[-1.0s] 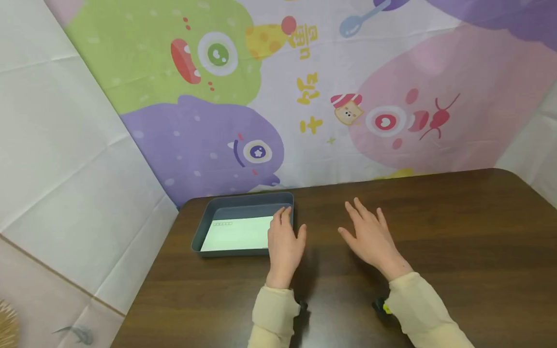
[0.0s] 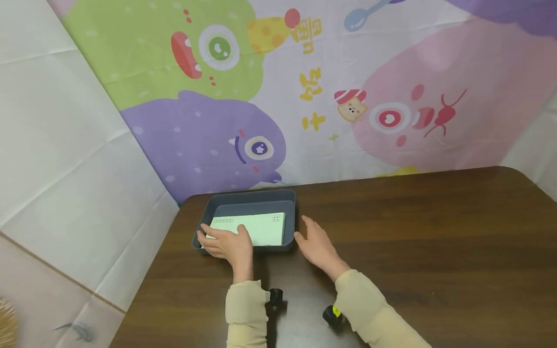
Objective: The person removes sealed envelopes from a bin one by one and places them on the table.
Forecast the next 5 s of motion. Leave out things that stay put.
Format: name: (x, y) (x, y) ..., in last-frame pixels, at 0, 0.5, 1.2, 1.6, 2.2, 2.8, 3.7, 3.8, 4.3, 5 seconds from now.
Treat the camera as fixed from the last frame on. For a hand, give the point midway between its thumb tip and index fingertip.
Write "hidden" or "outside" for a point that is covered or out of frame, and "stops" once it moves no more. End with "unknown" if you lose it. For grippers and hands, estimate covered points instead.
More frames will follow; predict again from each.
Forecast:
dark gray plastic bin: (246, 220) (246, 220) (246, 221) (246, 222) (249, 225) (255, 232) (260, 238) (261, 240) (263, 247) (265, 255)
pale green envelope: (245, 230) (245, 230) (245, 231) (245, 231) (248, 234) (254, 241) (258, 249) (259, 251) (260, 260) (261, 267)
left hand: (220, 222) (204, 236) (211, 243) (210, 244) (205, 245) (205, 243) (208, 248) (209, 248) (212, 247) (211, 253)
right hand: (296, 221) (285, 225) (288, 225) (289, 226) (292, 231) (299, 239) (305, 246) (306, 247) (310, 256) (313, 263)

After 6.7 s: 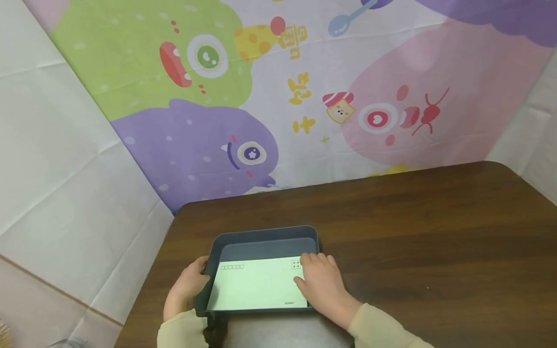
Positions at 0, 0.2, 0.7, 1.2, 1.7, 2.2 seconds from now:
pale green envelope: (259, 283) (262, 284) (266, 284) (269, 281) (271, 275) (272, 271)
right hand: (295, 268) (296, 271) (301, 269) (305, 258) (308, 260) (313, 256)

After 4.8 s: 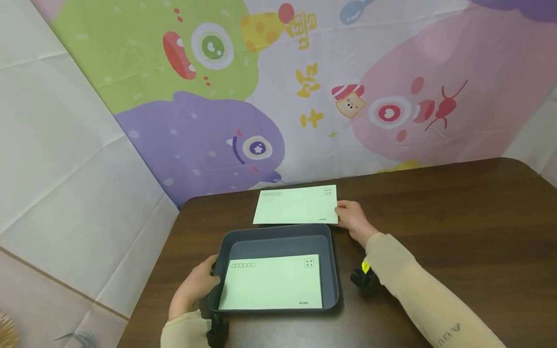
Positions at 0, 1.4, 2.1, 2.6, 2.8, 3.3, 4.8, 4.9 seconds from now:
pale green envelope: (297, 206) (286, 212) stops
right hand: (329, 204) (318, 210) (316, 216) (317, 216) (316, 210) (308, 252) (300, 260) (299, 258)

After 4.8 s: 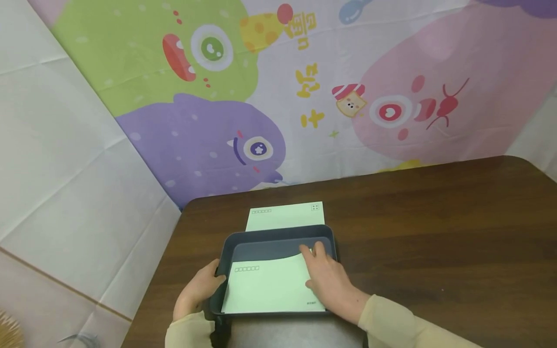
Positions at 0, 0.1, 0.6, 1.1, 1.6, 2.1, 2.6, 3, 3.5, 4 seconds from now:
pale green envelope: (274, 285) (274, 285) (274, 282) (275, 277) (277, 274) (280, 267) (287, 259) (294, 246) (307, 229) (325, 208)
right hand: (301, 260) (300, 259) (302, 250) (306, 253) (310, 252) (317, 246) (319, 238) (326, 225) (342, 212) (359, 202)

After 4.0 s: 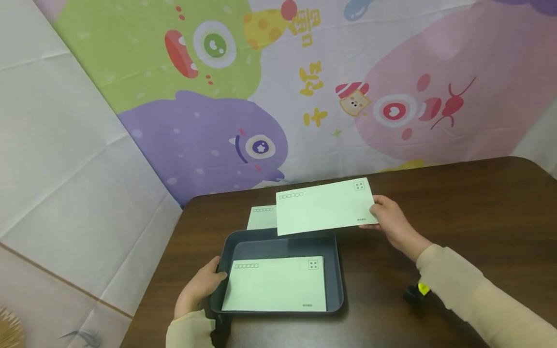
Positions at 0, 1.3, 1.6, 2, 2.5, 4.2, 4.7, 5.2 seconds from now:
pale green envelope: (326, 207) (361, 185) (367, 185) stops
right hand: (362, 202) (394, 183) stops

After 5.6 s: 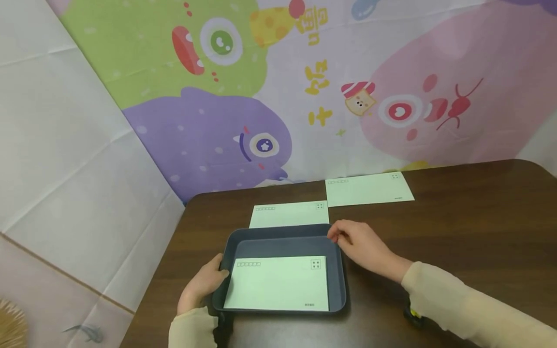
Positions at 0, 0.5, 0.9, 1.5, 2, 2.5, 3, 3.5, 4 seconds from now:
pale green envelope: (278, 283) (278, 283) (277, 283) (279, 281) (279, 279) (279, 278) (280, 273) (279, 271) (282, 264)
right hand: (326, 235) (311, 269) (311, 273) (312, 270) (313, 262) (313, 261) (312, 259) (310, 257) (312, 252)

